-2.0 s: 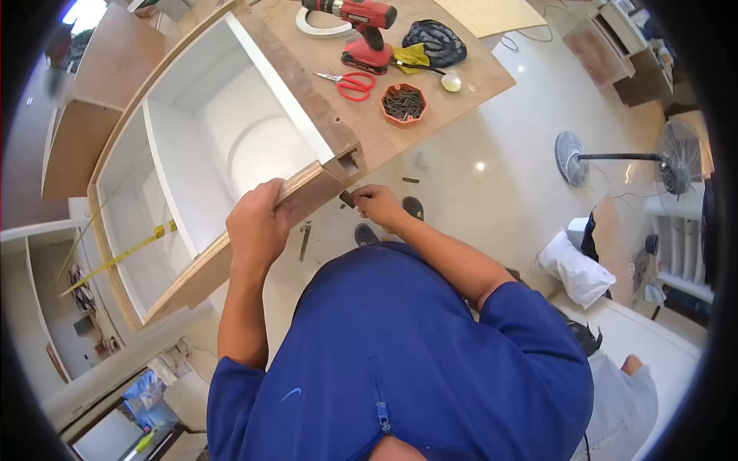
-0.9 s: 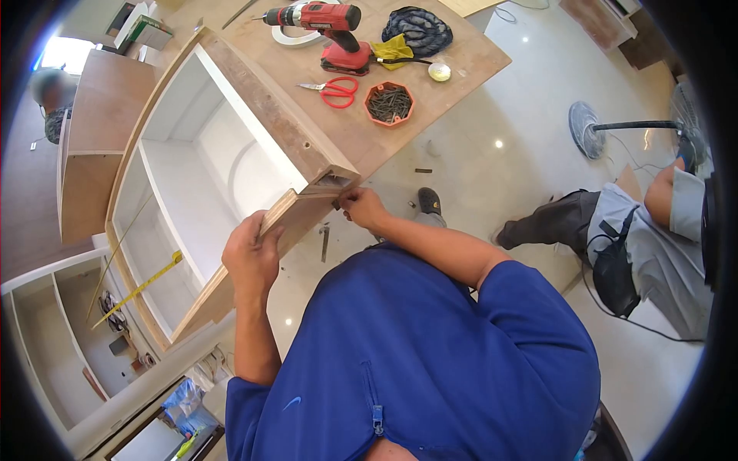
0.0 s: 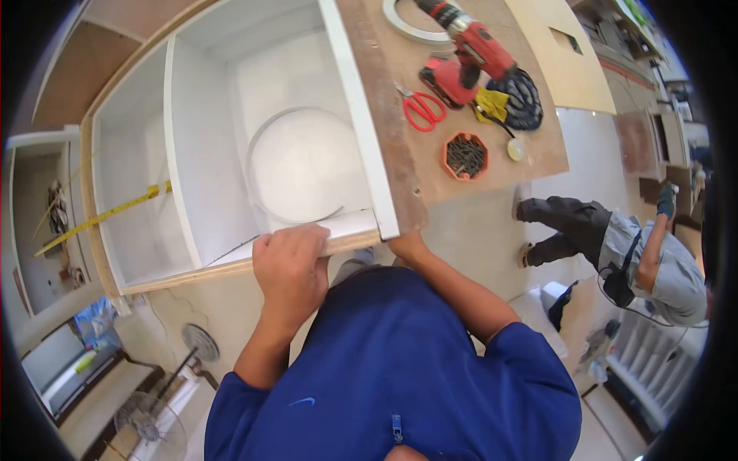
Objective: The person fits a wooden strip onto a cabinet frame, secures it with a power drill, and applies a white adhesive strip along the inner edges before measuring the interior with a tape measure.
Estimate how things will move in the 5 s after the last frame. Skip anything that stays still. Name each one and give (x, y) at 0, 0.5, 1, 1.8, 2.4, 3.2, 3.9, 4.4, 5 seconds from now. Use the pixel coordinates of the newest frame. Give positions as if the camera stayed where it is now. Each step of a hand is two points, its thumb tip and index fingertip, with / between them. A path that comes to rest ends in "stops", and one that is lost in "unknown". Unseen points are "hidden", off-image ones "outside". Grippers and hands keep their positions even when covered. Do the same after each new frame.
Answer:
left hand: (322, 248)/(324, 233) (316, 244)/(323, 230) (311, 251)/(322, 231) (312, 247)/(321, 234) (317, 246)/(321, 238) (317, 247)/(316, 246) (339, 248)/(323, 226) (345, 250)/(376, 149) (370, 247)/(364, 164)
right hand: (377, 219)/(379, 202) (402, 219)/(392, 218) (396, 221)/(389, 223) (449, 267)/(449, 223) (362, 248)/(371, 219) (361, 244)/(375, 219) (363, 243)/(363, 206) (372, 243)/(384, 197) (372, 244)/(384, 197)

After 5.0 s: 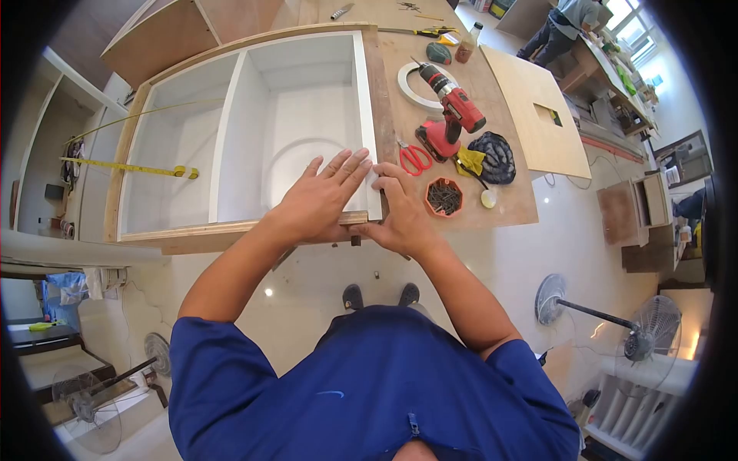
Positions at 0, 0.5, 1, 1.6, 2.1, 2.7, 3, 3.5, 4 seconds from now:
red cordless drill: (454, 113) (454, 113) (454, 113) (452, 108) (501, 102) (484, 243) (480, 241) (476, 239) (481, 234)
right hand: (361, 227)/(376, 185) (358, 229)/(374, 182) (397, 212)/(402, 171) (441, 124)/(447, 113) (492, 110)/(491, 94) (482, 265)/(478, 249) (477, 260)/(473, 245) (472, 260)/(467, 243) (474, 256)/(472, 234)

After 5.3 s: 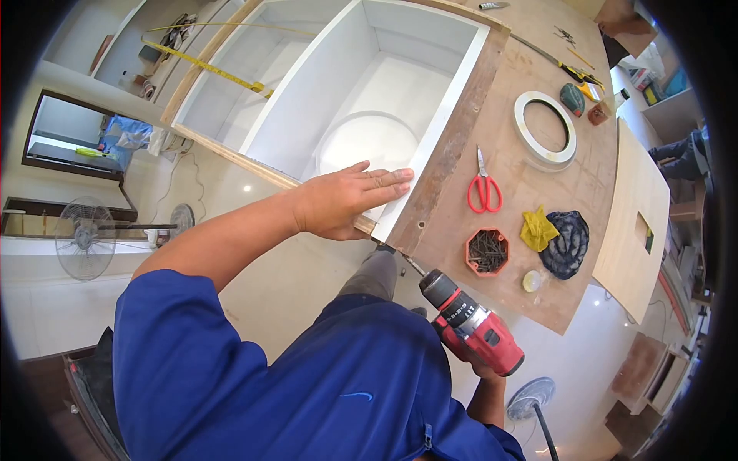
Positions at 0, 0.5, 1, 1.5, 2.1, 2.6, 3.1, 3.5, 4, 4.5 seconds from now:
red cordless drill: (474, 330) (475, 327) (475, 325) (476, 324) (473, 323) (471, 321) (468, 322) (466, 319) (463, 317) (457, 316)
right hand: (455, 343)/(472, 318) (456, 341)/(473, 315) (456, 339)/(472, 312) (458, 339)/(474, 308) (458, 337)/(473, 306) (452, 338)/(467, 306) (448, 337)/(465, 305) (446, 333)/(464, 303) (444, 329)/(455, 303) (441, 323)/(451, 298)

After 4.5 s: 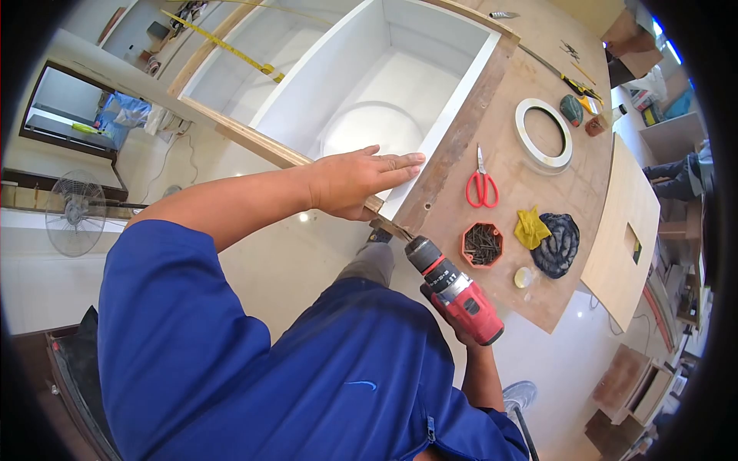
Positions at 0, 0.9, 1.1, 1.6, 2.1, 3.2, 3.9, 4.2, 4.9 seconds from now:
red cordless drill: (458, 297) (469, 356) (459, 381) (507, 387) (579, 210) (542, 164) (544, 170) stops
white edge banding strip: (363, 103) (363, 103) (363, 103) (363, 103) (363, 103) (363, 103) (363, 103) (392, 106) (350, 177)
left hand: (366, 215)/(418, 170) (371, 210)/(407, 163) (385, 227)/(399, 180) (382, 219)/(398, 174) (381, 223)/(398, 178) (325, 187)/(323, 162) (316, 116)/(317, 111) (377, 159)/(378, 158) (345, 189)/(372, 183)
right hand: (438, 308)/(449, 284) (455, 358)/(469, 335) (445, 377)/(459, 362) (489, 384)/(508, 361) (561, 218)/(574, 207) (528, 204)/(542, 199) (386, 206)/(445, 198) (387, 210)/(448, 200) (395, 214)/(450, 200)

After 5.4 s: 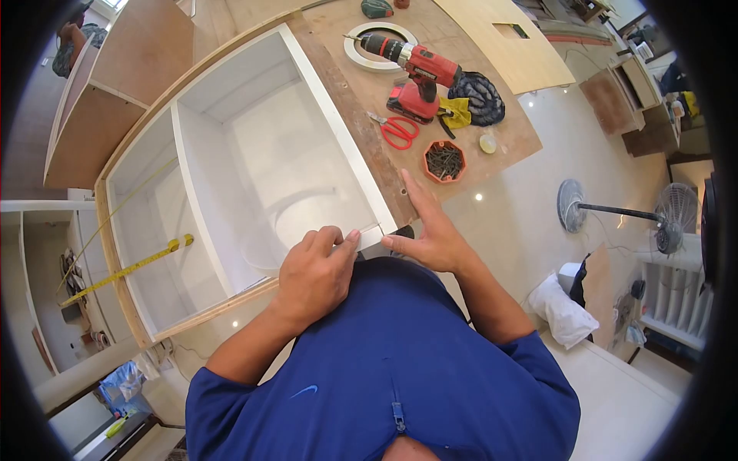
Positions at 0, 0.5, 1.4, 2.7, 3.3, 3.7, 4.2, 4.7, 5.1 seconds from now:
white edge banding strip: (288, 240) (274, 260) (276, 265) (256, 291) (250, 289) (241, 294) (220, 307) (214, 305) (215, 303)
left hand: (351, 254)/(357, 234) (349, 253)/(354, 233) (353, 259)/(358, 235) (225, 316)/(220, 309) (229, 313)/(221, 306) (230, 313)/(223, 305) (185, 339)/(177, 330) (183, 335)/(175, 325) (184, 333)/(173, 324)
right hand: (386, 241)/(406, 170) (388, 231)/(405, 171) (380, 229)/(405, 172) (378, 226)/(398, 171) (383, 228)/(368, 202) (249, 308)/(236, 294) stops

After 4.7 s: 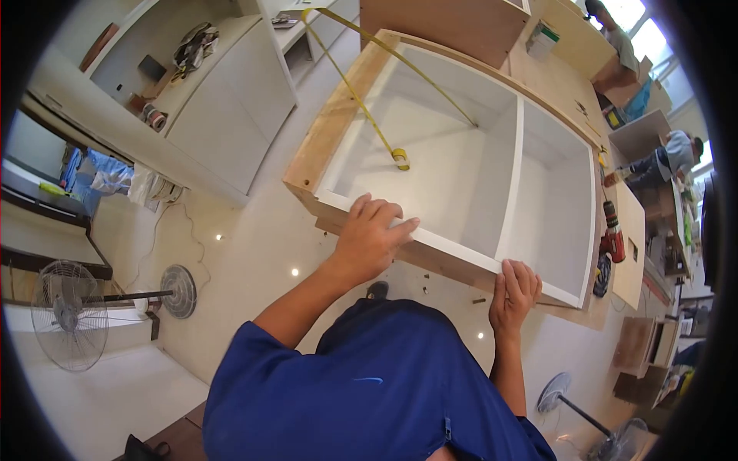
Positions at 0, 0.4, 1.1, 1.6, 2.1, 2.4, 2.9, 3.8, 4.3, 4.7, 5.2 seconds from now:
white edge banding strip: (447, 247) (447, 245) (455, 238) (509, 207) stops
left hand: (406, 237)/(415, 223) (405, 237)/(408, 219) (408, 227)/(416, 211) (421, 194)/(433, 174) (472, 271)/(480, 250) (468, 264)/(470, 250) (420, 208)/(417, 204) (415, 207)/(415, 201) (441, 218)/(435, 214) (505, 260)/(484, 256) (499, 253)/(477, 247)
right hand: (502, 276)/(504, 263) (501, 276)/(504, 263) (505, 277)/(513, 263) (580, 249)/(589, 231) (514, 286)/(534, 275) (515, 284)/(533, 279) (546, 258)/(549, 261) (546, 261)/(547, 269) (555, 257)/(554, 262) (569, 325)/(566, 325) (556, 342)/(554, 340)

